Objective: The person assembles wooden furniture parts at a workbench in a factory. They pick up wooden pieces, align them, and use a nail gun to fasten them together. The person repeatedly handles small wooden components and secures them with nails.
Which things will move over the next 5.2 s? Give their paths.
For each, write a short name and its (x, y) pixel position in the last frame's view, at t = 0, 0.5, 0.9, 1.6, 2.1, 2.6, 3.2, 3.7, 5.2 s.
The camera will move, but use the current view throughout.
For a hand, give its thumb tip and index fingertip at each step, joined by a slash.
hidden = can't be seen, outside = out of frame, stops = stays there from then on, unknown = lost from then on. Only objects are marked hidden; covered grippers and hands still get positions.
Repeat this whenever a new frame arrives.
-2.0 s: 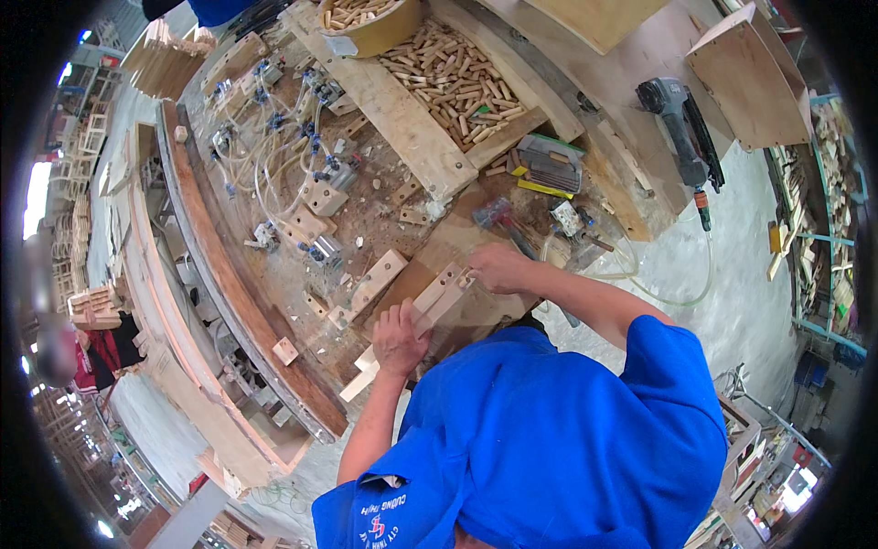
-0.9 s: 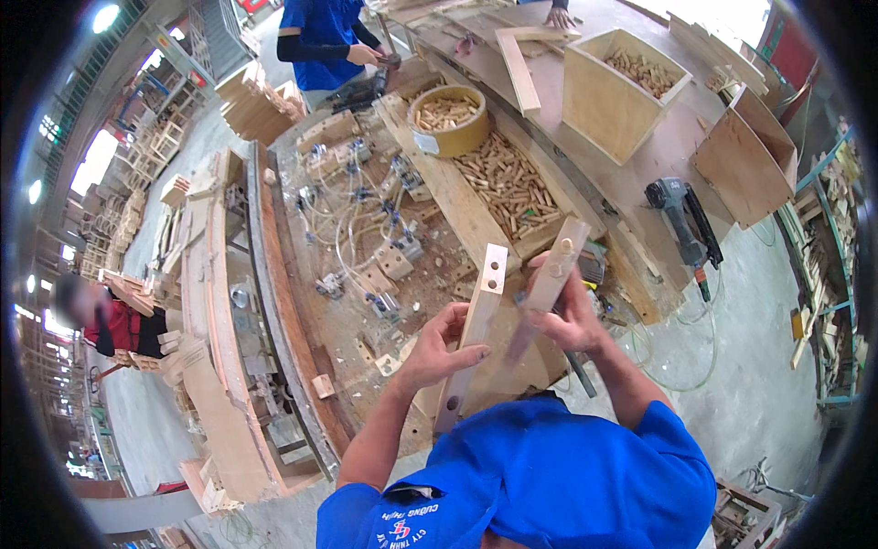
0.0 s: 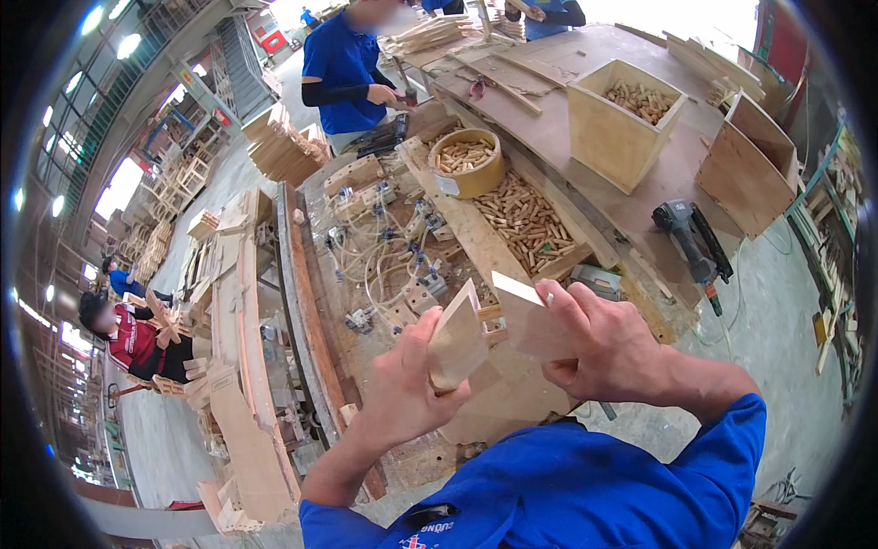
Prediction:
long mitred wooden rail with holes: (456, 340) (462, 329) (426, 291) (428, 371) (429, 372) (426, 379) (431, 380) (438, 371) (430, 360)
short mitred wooden rail with dowels: (532, 318) (518, 316) (504, 269) (467, 278) stops
left hand: (460, 383)/(435, 307) (463, 373)/(439, 298) (442, 315)/(424, 250) (404, 397)/(397, 369) (411, 391)/(403, 366) (388, 407)/(382, 383) (396, 395)/(385, 375) (380, 323)/(371, 315) (445, 146)/(441, 101)
right hand: (557, 360)/(542, 288) (541, 354)/(527, 285) (502, 298)/(509, 247) (460, 324)/(463, 332) (453, 354)/(452, 328) (466, 370)/(458, 330) (478, 366)/(460, 327) (482, 364)/(464, 325) (619, 316)/(622, 319)

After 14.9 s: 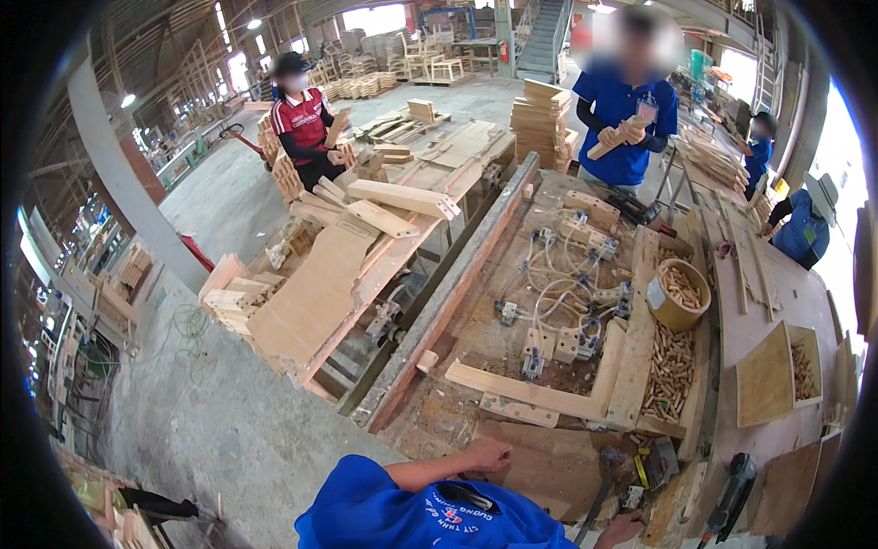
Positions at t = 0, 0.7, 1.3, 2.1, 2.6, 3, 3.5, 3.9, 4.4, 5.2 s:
left hand: (513, 463)/(510, 456) (516, 462)/(512, 456) (517, 463)/(514, 456) (518, 463)/(512, 456) (517, 463)/(513, 456) (516, 463)/(513, 457) (513, 475)/(508, 468) (647, 407)/(655, 372) (547, 544)/(544, 518) (421, 222)/(418, 212)
right hand: (644, 505)/(635, 515) (649, 510)/(641, 520) (649, 510)/(642, 518) (648, 508)/(641, 516) (649, 509)/(644, 517) (647, 509)/(641, 517) (641, 512)/(635, 518) (639, 511)/(631, 518) (642, 511)/(638, 517) (620, 519)/(628, 526)

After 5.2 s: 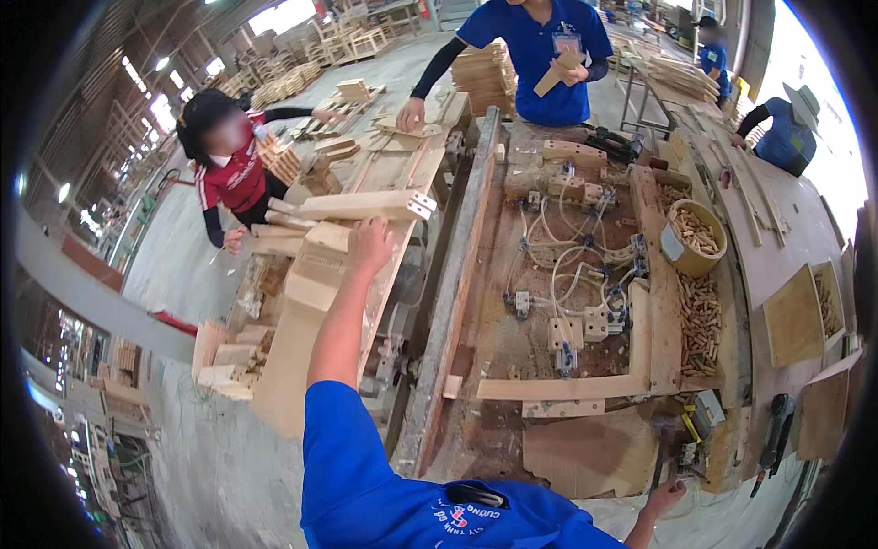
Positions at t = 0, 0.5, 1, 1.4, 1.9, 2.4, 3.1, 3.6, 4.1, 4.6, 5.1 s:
long mitred wooden rail with holes: (364, 203) (388, 206) (346, 191) (531, 437) (553, 451) (553, 449) (552, 455) (553, 458) (551, 458) (555, 456) (558, 459)
left hand: (394, 234)/(387, 222) (379, 217)/(387, 202) (360, 216)/(354, 191) (548, 451)/(580, 427) (583, 455)/(586, 443) (580, 456)/(581, 445) (576, 460)/(580, 446) (580, 462)/(581, 452) (574, 467)/(579, 454) (575, 462)/(577, 451) (585, 464)/(584, 452)
right hand: (677, 476)/(685, 480) (664, 496)/(665, 498) (693, 395)/(694, 396) (677, 359)/(678, 363) (643, 446)/(643, 443) (617, 444)/(618, 447) (642, 411)/(644, 412) (700, 242)/(699, 238) (701, 240)/(701, 228) (711, 393)/(712, 390) (709, 476)/(708, 476)

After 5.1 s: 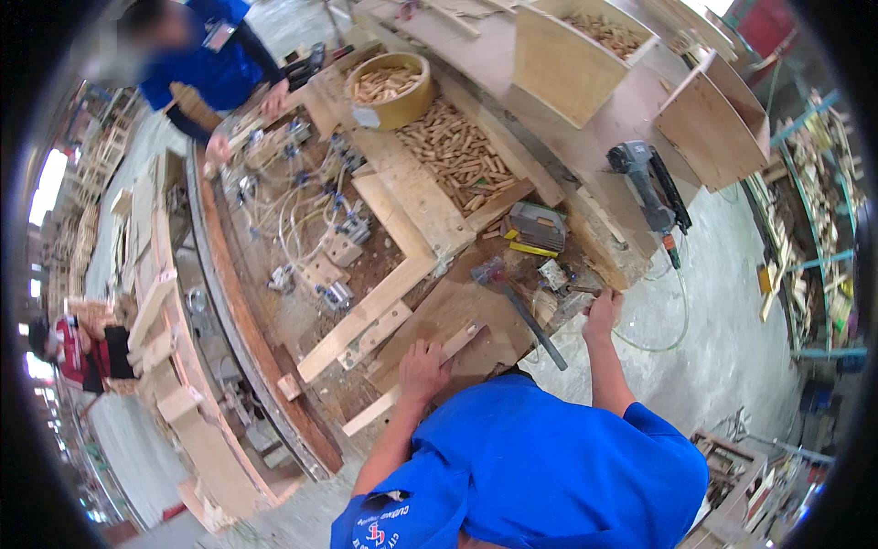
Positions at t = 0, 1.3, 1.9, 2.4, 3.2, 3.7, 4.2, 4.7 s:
long mitred wooden rail with holes: (416, 377) (413, 382) (416, 379) (415, 388) (404, 394) stops
grey pneumatic nail gun: (649, 185) (649, 185) (649, 185) (653, 180) (496, 257) (452, 259) stops
left hand: (450, 360)/(438, 352) (447, 361)/(441, 350) (452, 360)/(444, 348) (463, 363)/(447, 353) (491, 283)/(497, 275) (457, 277)/(464, 282) (457, 277)/(463, 275) (464, 280)/(471, 273)
right hand: (604, 274)/(603, 274) (477, 322)/(486, 321) (483, 309)/(493, 307) (637, 179)/(658, 152) (495, 236)/(492, 241) (447, 235)/(441, 251) (444, 237)/(443, 248) (444, 243)/(443, 252)

